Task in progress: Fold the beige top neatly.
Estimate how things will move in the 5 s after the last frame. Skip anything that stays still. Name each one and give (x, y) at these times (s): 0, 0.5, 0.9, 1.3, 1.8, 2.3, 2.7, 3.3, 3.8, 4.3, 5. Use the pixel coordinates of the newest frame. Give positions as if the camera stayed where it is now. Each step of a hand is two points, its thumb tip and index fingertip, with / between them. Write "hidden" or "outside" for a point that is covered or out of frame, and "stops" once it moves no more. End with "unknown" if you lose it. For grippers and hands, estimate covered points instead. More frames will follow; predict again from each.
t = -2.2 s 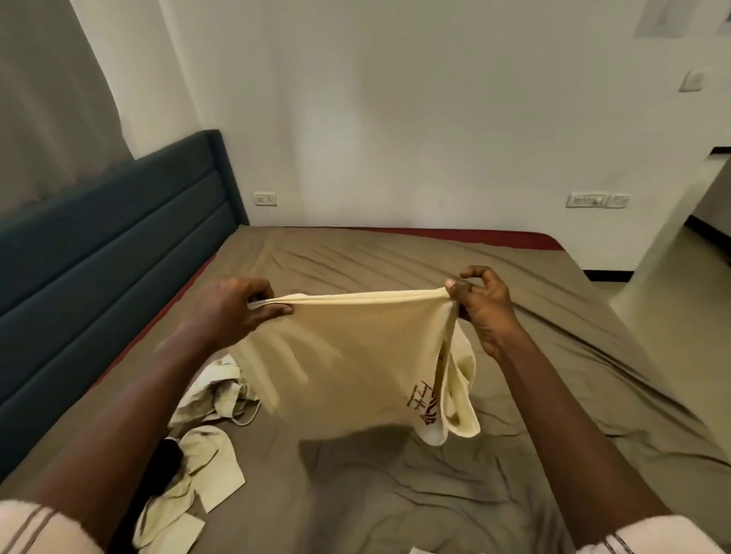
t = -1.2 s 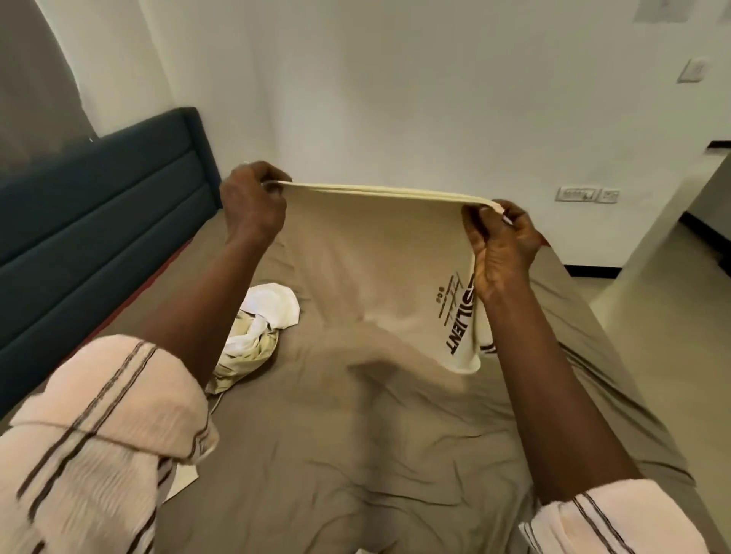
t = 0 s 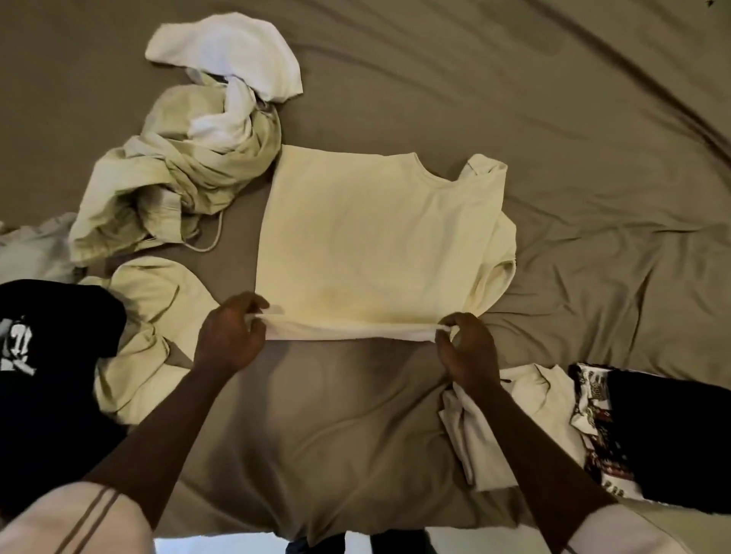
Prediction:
beige printed T-shirt with striped shoulders: (377, 246) (377, 238) (377, 236) (383, 231) (379, 241) (383, 242) (362, 254) (392, 257) (376, 258) (372, 266) (479, 277)
left hand: (256, 325)/(264, 310) (268, 291)/(257, 293) (267, 280)/(253, 275) (266, 262)/(253, 266) (300, 161)/(305, 125) (287, 226)/(292, 217) (287, 200)/(261, 208) (275, 192)/(265, 206) (280, 229)/(263, 227) (452, 254)/(453, 239) (548, 248)/(556, 244)
right hand: (441, 334)/(441, 330) (428, 275)/(433, 272) (423, 269)/(431, 266) (426, 264)/(433, 262) (403, 166)/(417, 150) (424, 215)/(420, 223) (374, 229)/(381, 211) (333, 235)/(348, 207) (384, 226)/(390, 212) (513, 276)/(529, 283) (563, 331)/(568, 338)

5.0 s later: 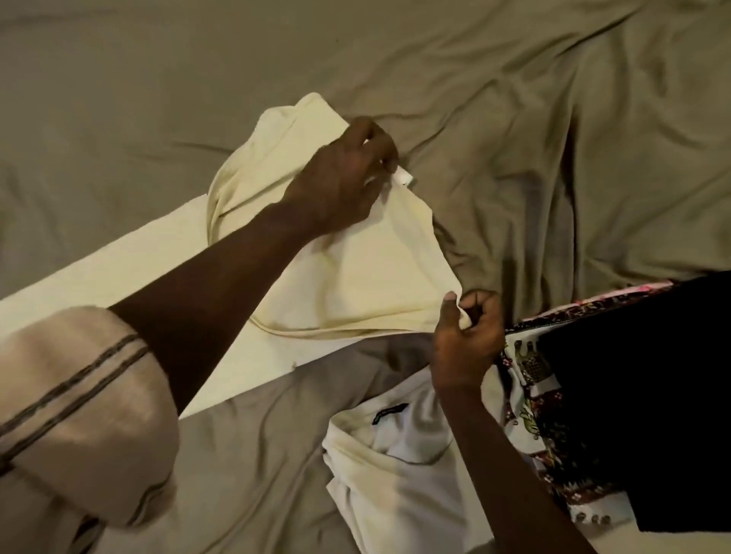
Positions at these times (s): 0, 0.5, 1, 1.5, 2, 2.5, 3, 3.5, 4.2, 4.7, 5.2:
beige printed T-shirt with striped shoulders: (286, 286) (298, 278) (254, 286) (276, 287) (280, 281) (284, 296) (251, 291) (252, 291) (229, 269) (199, 298) (203, 294)
left hand: (375, 183)/(387, 167) (295, 214)/(285, 190) (253, 191)/(227, 158) (270, 207)/(265, 166) (274, 169)/(292, 140) (320, 218)/(345, 180) (249, 192)/(228, 182) (330, 368)/(331, 333) (288, 293)/(267, 300) (182, 314)/(157, 297) (29, 373)/(5, 376)
right hand: (455, 297)/(462, 308) (454, 292)/(474, 276) (338, 147)/(328, 128) (376, 125)/(372, 112) (354, 107)/(331, 102) (344, 123)/(372, 94) (387, 102)/(402, 76) (443, 308)/(479, 292) (434, 241)/(446, 249) (274, 311)/(279, 276) (128, 363)/(117, 307)

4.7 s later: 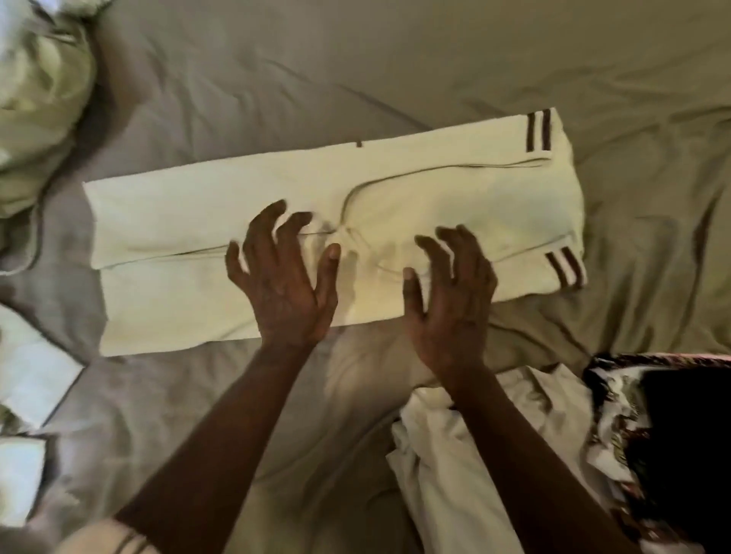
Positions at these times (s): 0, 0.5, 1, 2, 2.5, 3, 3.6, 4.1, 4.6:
beige printed T-shirt with striped shoulders: (343, 234) (327, 234) (300, 240) (327, 227) (344, 234) (393, 229) (387, 230) (428, 217) (441, 212)
left hand: (327, 244)/(301, 220) (127, 255)/(96, 252) (128, 275)/(94, 280) (79, 225)/(95, 258) (135, 239)/(120, 223) (232, 242)/(238, 225) (222, 264)/(200, 252) (398, 235)/(372, 195) (352, 246)/(326, 228)
right hand: (412, 269)/(425, 238) (227, 277)/(236, 220) (218, 320)/(212, 243) (256, 268)/(266, 212) (259, 262)/(267, 226) (263, 218)/(270, 232) (276, 232)/(297, 202) (373, 204)/(351, 206) (393, 248)/(397, 203)

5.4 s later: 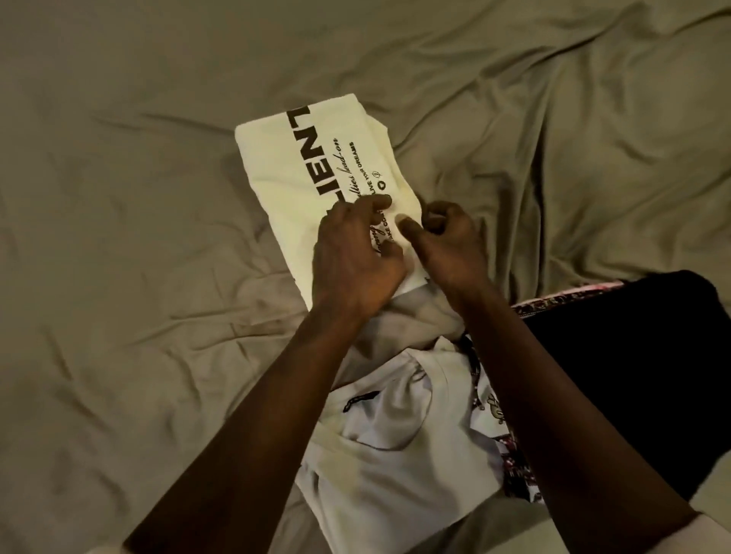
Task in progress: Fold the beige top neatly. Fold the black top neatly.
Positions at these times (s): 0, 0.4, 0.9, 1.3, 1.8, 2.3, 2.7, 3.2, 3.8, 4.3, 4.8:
beige printed T-shirt with striped shoulders: (331, 194) (326, 198) (329, 255) (409, 513) (412, 465) (407, 469) (393, 484) (293, 461) stops
left hand: (389, 244)/(391, 206) (399, 271)/(367, 210) (336, 293)/(331, 257) (325, 534)/(335, 493) (308, 473)/(290, 464) (291, 490)/(281, 491) (266, 518)/(258, 500) outside outside unknown
right hand: (396, 216)/(418, 212) (389, 218)/(381, 225) (377, 272)/(399, 237) (552, 426)/(514, 392) (507, 387)/(489, 380) (512, 396)/(520, 380) (459, 412)/(487, 374) outside outside unknown

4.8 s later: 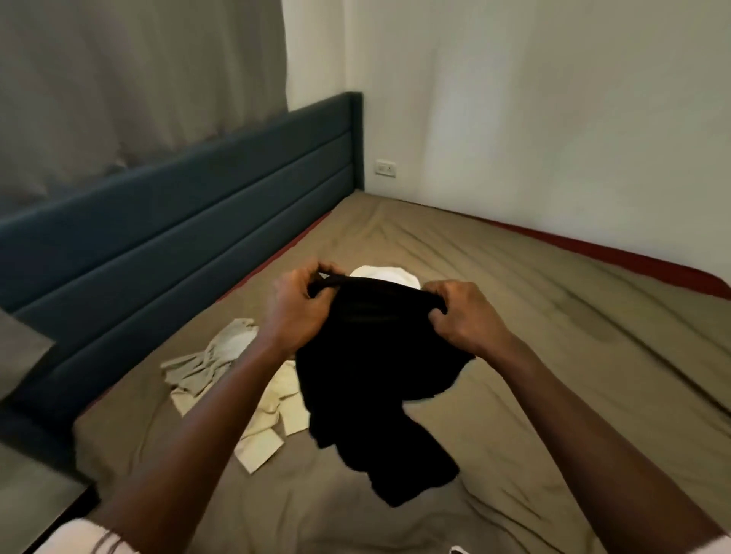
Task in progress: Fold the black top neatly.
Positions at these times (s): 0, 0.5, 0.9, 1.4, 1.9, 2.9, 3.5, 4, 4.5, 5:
black top with white print: (371, 371) (387, 370) (407, 331) (549, 424) (402, 422) (389, 422) (393, 441) (389, 445) (392, 433) (391, 437)
left hand: (335, 286)/(345, 279) (319, 303)/(322, 296) (296, 327)/(308, 319) (474, 409)/(487, 417) (359, 380)/(365, 388) (350, 431)/(350, 432) (331, 423)/(323, 430) (301, 446)/(293, 454) (300, 456)/(295, 452) (285, 453)/(281, 457)
right hand: (438, 316)/(420, 310) (431, 305)/(431, 296) (551, 261)/(557, 259) outside (484, 296)/(482, 295) (419, 343)/(416, 337) (392, 348)/(395, 346) (361, 376)/(371, 365) (345, 517)/(353, 499) (338, 537)/(336, 524)

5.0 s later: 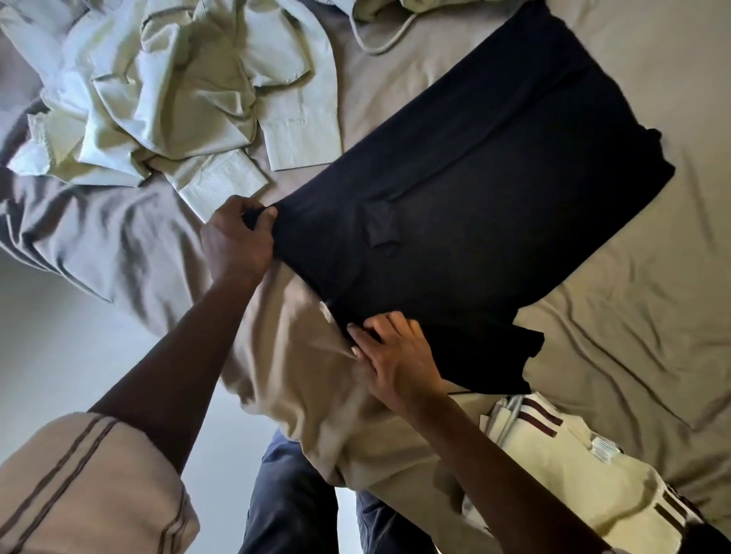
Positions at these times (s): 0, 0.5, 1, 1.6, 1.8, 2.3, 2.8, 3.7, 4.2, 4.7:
black top with white print: (468, 211) (473, 211) (465, 212) (462, 210) (473, 201) (431, 189) (443, 178) (429, 183) (447, 168) (413, 195)
left hand: (270, 205)/(262, 209) (282, 232)/(250, 212) (479, 421)/(484, 367) (509, 326)/(506, 337) (445, 274)/(471, 287) (327, 229)/(329, 236) (381, 219)/(365, 187) (516, 36)/outside (549, 28)/(554, 14) (416, 119)/(457, 104)
right hand: (358, 347)/(356, 325) (355, 355)/(356, 328) (515, 358)/(519, 361) (648, 178)/(640, 185) (691, 149)/(683, 154) (601, 99)/(603, 98) (595, 117)/(623, 111) (617, 96)/(633, 114) (651, 98)/(655, 79) (497, 206)/(500, 187)

